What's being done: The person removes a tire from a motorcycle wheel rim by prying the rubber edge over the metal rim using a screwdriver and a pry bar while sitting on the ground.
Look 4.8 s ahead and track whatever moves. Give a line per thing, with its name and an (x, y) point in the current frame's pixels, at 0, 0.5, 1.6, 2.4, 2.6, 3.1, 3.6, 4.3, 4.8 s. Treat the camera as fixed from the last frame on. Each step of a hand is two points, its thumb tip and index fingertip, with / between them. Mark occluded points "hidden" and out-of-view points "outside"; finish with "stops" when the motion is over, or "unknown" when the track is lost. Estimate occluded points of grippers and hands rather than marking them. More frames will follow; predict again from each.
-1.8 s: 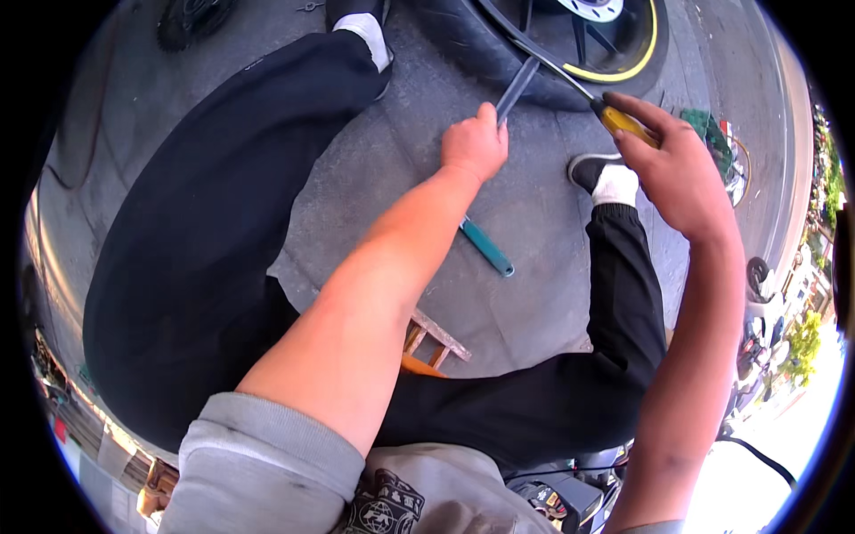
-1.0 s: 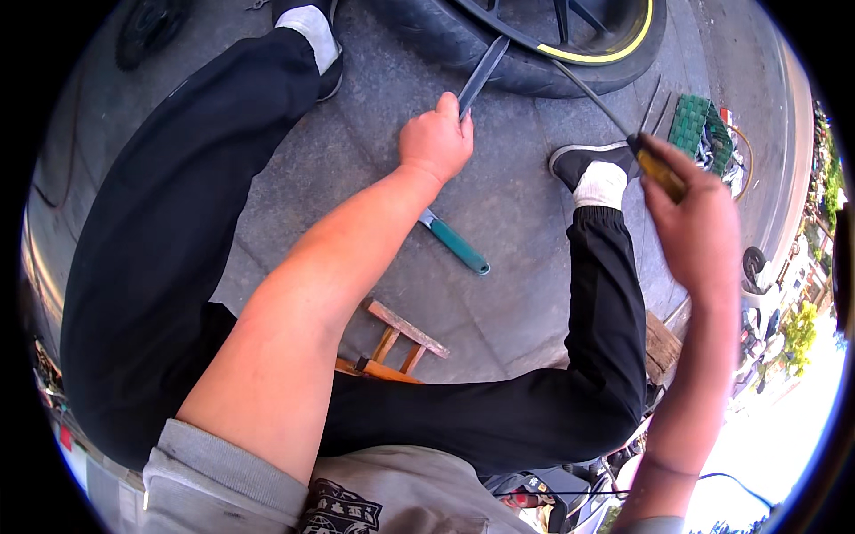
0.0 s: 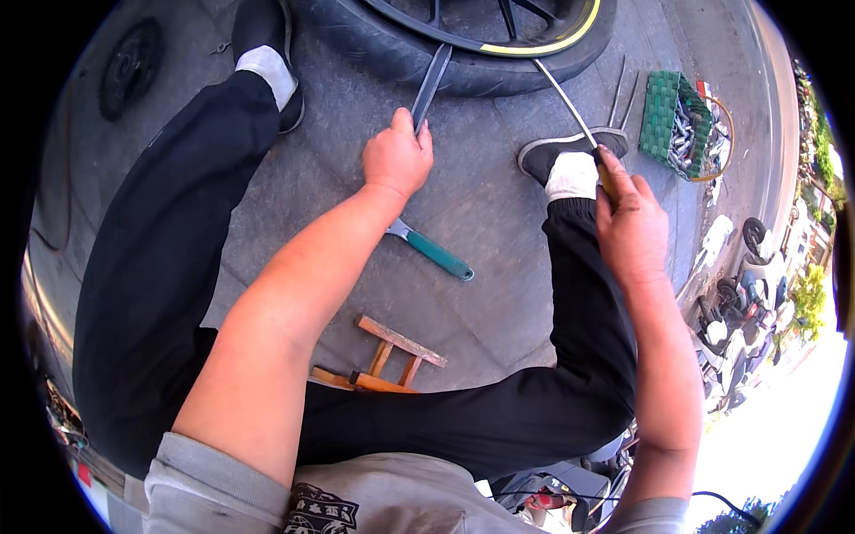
yellow-handled screwdriver: (583, 128) (575, 119) (540, 116) (540, 136) (504, 214) (532, 262) (489, 220) (503, 232) (536, 211)
flat steel pry bar: (425, 99) (422, 92) (365, 207) (379, 271) stops
motorcycle wheel with tire: (461, 20) (461, 20) (461, 20) outside outside (432, 12) (436, 12) (429, 22) (447, 13)
left hand: (424, 127)/(406, 131) (426, 117)/(407, 120) (364, 234)/(350, 213) (471, 56)/(431, 43) (401, 98)/(370, 83) (387, 144)/(359, 100) (392, 161)/(363, 104) (388, 164)/(369, 97) (437, 166)/(396, 107)
right hand: (605, 192)/(603, 151) (592, 179)/(589, 140) (525, 187)/(533, 134) (530, 221)/(537, 165) (516, 288)/(516, 234) (555, 313)/(559, 275) (501, 288)/(507, 247) (527, 289)/(535, 249) (543, 275)/(549, 243)

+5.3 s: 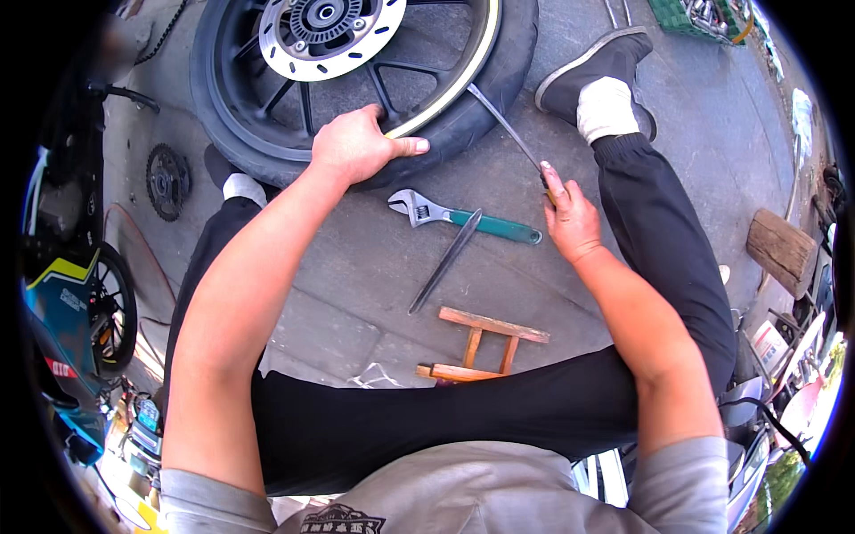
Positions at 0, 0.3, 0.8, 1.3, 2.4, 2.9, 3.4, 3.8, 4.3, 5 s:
yellow-handled screwdriver: (518, 142) (524, 143) (526, 91) (498, 104) (554, 32) (581, 82) (389, 231) (232, 178) (165, 166) (191, 129)
motorcycle wheel with tire: (350, 43) (333, 32) (326, 27) (337, 34) (333, 31) (327, 26) (341, 21) stops
left hand: (423, 150)/(372, 130) (407, 142)/(364, 119) (419, 111)/(361, 72) (431, 112)/(387, 96) (435, 124)/(387, 107) (443, 108)/(393, 92) (186, 235)/(176, 228) (255, 165)/(253, 178) (265, 147)/(273, 160) (228, 146)/(247, 159)
right hand: (546, 204)/(540, 166) (575, 203)/(567, 162) (565, 161)/(559, 121) (514, 169)/(521, 132) (601, 67)/(602, 44) (649, 148)/(670, 132) (464, 284)/(433, 223) (271, 193)/(243, 148) (149, 155)/(157, 140) (197, 116)/(189, 98)

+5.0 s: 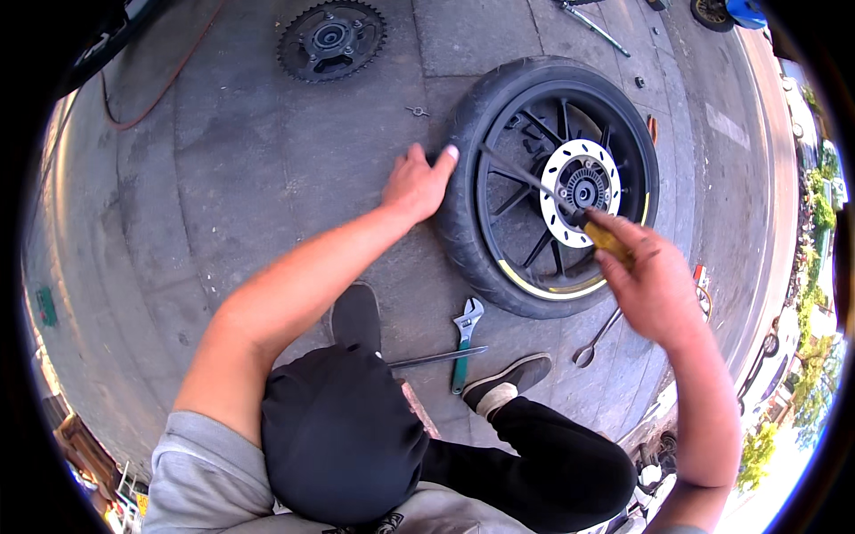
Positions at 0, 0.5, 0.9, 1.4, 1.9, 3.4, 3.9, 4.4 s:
yellow-handled screwdriver: (558, 200) (569, 117) (556, 108) (616, 99) (603, 93) (645, 90) (684, 115) (679, 120)
left hand: (451, 149)/(418, 154) (467, 118)/(450, 122) (468, 125)/(456, 130) (458, 118)/(447, 122) (461, 127)/(449, 129) (480, 94)/(458, 100) (474, 89)/(454, 98) (466, 96)/(447, 103)
right hand: (606, 258)/(598, 215) (641, 175)/(618, 137) (632, 160)/(605, 123) (672, 144)/(653, 111) (656, 133)/(634, 106) (682, 125)/(668, 108) (714, 150)/(704, 137) (704, 149)/(692, 135)

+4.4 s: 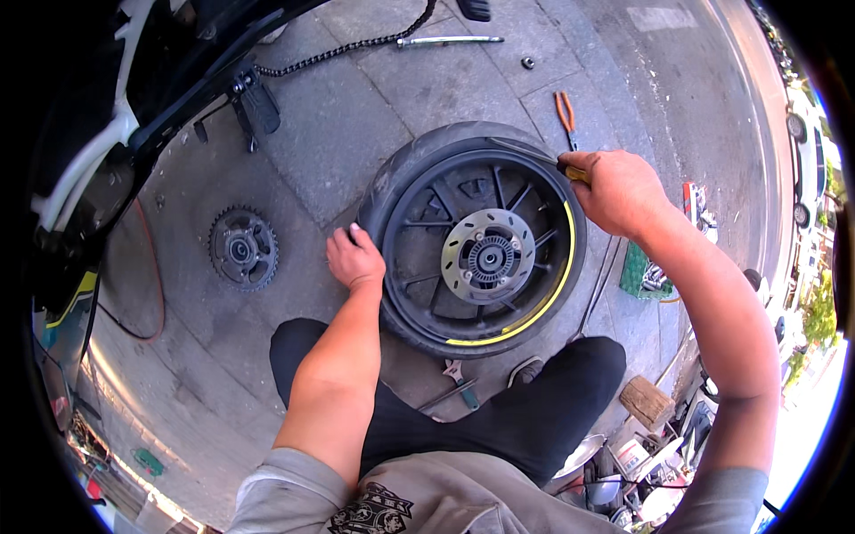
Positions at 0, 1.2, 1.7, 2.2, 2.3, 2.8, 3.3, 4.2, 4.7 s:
yellow-handled screwdriver: (544, 156) (530, 296) (532, 328) (486, 360) (466, 374) (425, 378) (427, 360) (552, 328) (541, 329)
motorcycle wheel with tire: (478, 244) (502, 268) (480, 304) (445, 335) (427, 340) (410, 315) (404, 319) (425, 284) (415, 278)
left hand: (356, 224)/(347, 233) (371, 280)/(407, 270) (390, 372)/(417, 371) (349, 393)/(375, 400) (326, 397)/(352, 398) (304, 367)/(323, 358) (321, 378)/(324, 363) (460, 391)/(446, 386) (460, 374)/(451, 371)
right hand: (583, 182)/(569, 161) (516, 348)/(528, 337) (529, 366)/(542, 346) (480, 395)/(491, 375) (460, 406)/(471, 384) (432, 412)/(440, 394) (426, 394)/(436, 377) (523, 344)/(527, 336) (519, 339)/(516, 330)

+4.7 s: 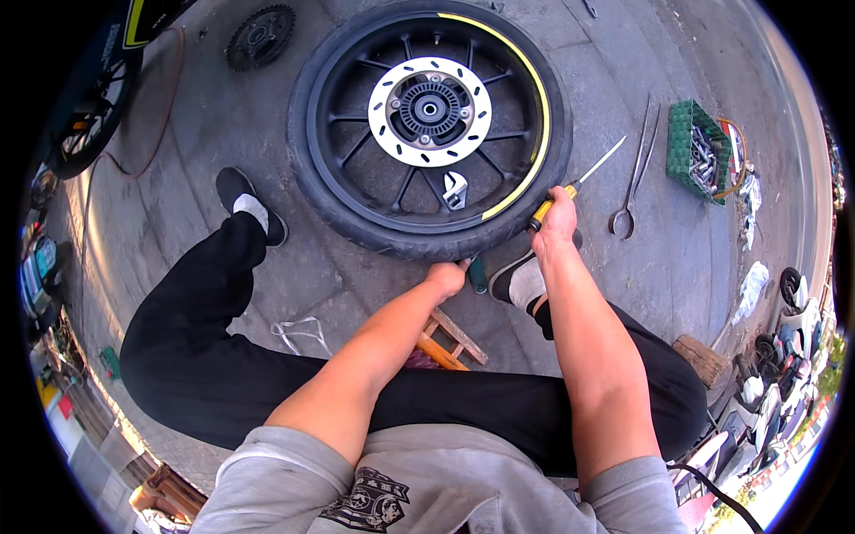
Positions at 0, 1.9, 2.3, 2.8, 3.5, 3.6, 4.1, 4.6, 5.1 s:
yellow-handled screwdriver: (578, 182) (594, 211) (592, 182) (585, 164) (578, 40) (581, 51) (586, 62) (590, 60) (340, 9)
flat steel pry bar: (465, 264) (222, 147) (266, 105) (292, 92) (283, 102) (282, 99) (298, 86) (285, 98) (278, 108)
left hand: (469, 258)/(458, 262) (269, 111)/(269, 107) (299, 73)/(286, 76) (304, 75)/(300, 78) (324, 75)/(311, 75) (321, 77)/(307, 76) (310, 87)/(301, 82) (325, 70)/(309, 76) (326, 75)/(312, 83)
right hand: (550, 188)/(546, 186) (635, 239)/(626, 213) (633, 214)/(624, 199) (629, 197)/(616, 184) (619, 54)/(609, 49) (625, 65)/(614, 58) (641, 90)/(618, 73) (634, 77)/(621, 62) outside

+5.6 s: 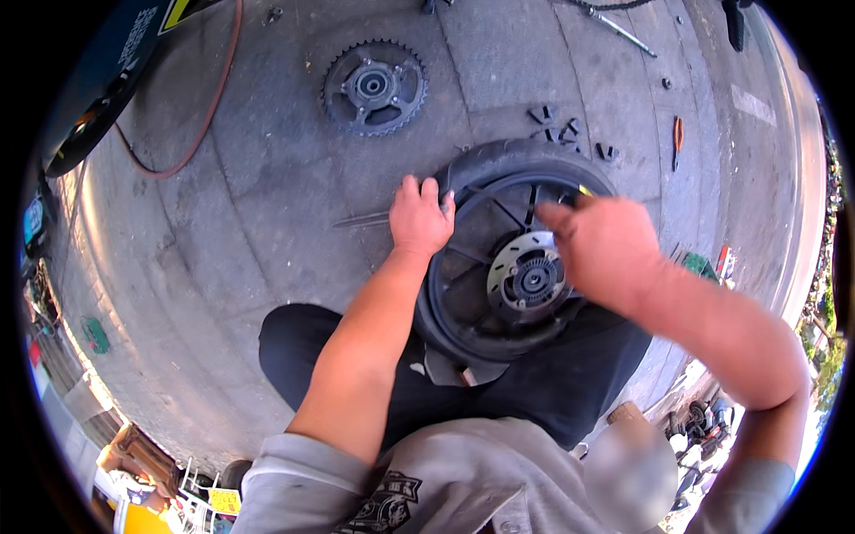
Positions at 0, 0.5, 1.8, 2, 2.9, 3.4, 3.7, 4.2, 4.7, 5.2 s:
yellow-handled screwdriver: (534, 210) (511, 333) (447, 338) (457, 346) (461, 357) (465, 358) (463, 357) (466, 354) (469, 347) (470, 344)
flat steel pry bar: (391, 215) (385, 216) (354, 289) (351, 274) (349, 244) (369, 333) (367, 320) (364, 281) (389, 302) (359, 288)
left hand: (449, 190)/(432, 187) (448, 188)/(429, 185) (428, 266)/(403, 267) (412, 239)/(391, 234) (339, 217)/(357, 228) (387, 330)/(388, 323) (388, 317)/(387, 318) (379, 274)/(379, 282) (407, 292)/(405, 303) (386, 284)/(384, 286)
right hand: (579, 239)/(555, 205) (549, 371)/(542, 338) (480, 365)/(471, 340) (484, 369)/(478, 345) (484, 378)/(477, 355) (490, 375)/(480, 351) (490, 375)/(478, 352) (490, 372)/(484, 351) (496, 370)/(489, 350) (504, 362)/(493, 340)

